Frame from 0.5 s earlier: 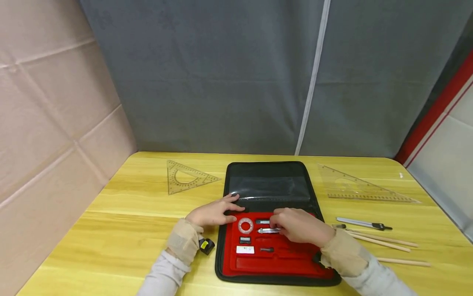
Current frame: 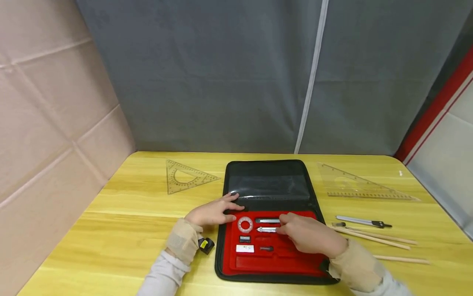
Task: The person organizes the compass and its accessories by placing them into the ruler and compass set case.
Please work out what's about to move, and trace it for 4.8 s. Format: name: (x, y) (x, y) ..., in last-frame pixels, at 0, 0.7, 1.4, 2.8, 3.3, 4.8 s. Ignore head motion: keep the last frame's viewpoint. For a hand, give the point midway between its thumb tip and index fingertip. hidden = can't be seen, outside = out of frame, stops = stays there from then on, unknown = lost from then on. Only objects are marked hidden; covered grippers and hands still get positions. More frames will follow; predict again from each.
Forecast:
silver compass with black head: (364, 222) (357, 222) (353, 221) (325, 211) (288, 231) (278, 240)
right hand: (283, 241) (318, 212) (360, 222) (328, 214) (291, 234) (281, 244)

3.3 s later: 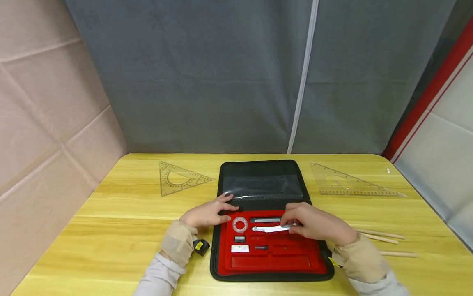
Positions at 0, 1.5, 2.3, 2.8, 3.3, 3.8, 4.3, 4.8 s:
silver compass with black head: (284, 228) (273, 238) stops
right hand: (286, 232) (276, 243) (278, 240) (279, 237) (277, 243) (275, 237) (275, 243) (282, 243)

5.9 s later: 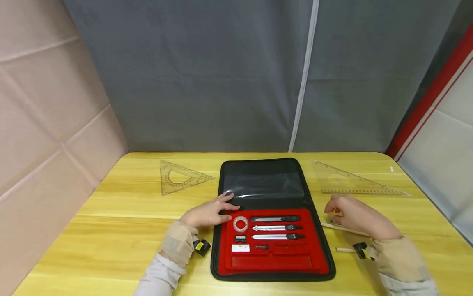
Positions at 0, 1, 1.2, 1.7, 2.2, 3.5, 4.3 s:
small dark compass attachment: hidden (315, 218) (298, 225) (280, 242) (279, 246) stops
right hand: (330, 220) (316, 222) (301, 228) (283, 248) (282, 254) (283, 251) (305, 235)

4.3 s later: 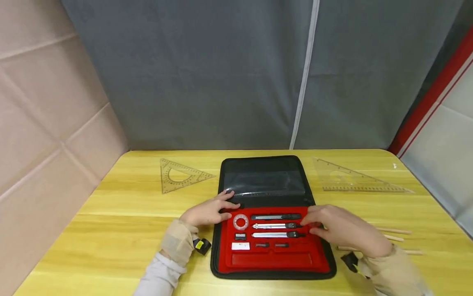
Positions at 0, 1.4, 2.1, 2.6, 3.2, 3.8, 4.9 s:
small metal needle attachment: hidden (345, 219) (345, 214) (303, 236) (298, 244) stops
right hand: (306, 233) (350, 223) (346, 217) (307, 239) (302, 247) (301, 249) (368, 230)

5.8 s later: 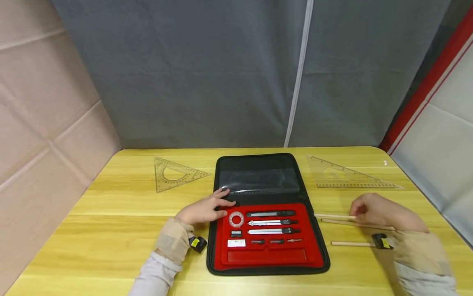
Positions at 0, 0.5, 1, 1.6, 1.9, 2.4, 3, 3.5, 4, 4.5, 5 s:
wooden pencil: (352, 218) (311, 219) (272, 239) (263, 249) stops
right hand: (356, 222) (317, 225) (280, 248) (271, 258) (270, 258) (274, 259) (305, 252) (304, 248) (348, 218) (372, 224) (375, 225)

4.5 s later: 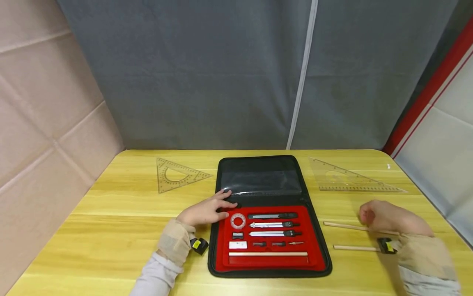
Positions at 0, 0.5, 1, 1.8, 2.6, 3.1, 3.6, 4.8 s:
wooden pencil: (361, 228) (361, 225) (334, 230) (285, 239) (264, 257) stops

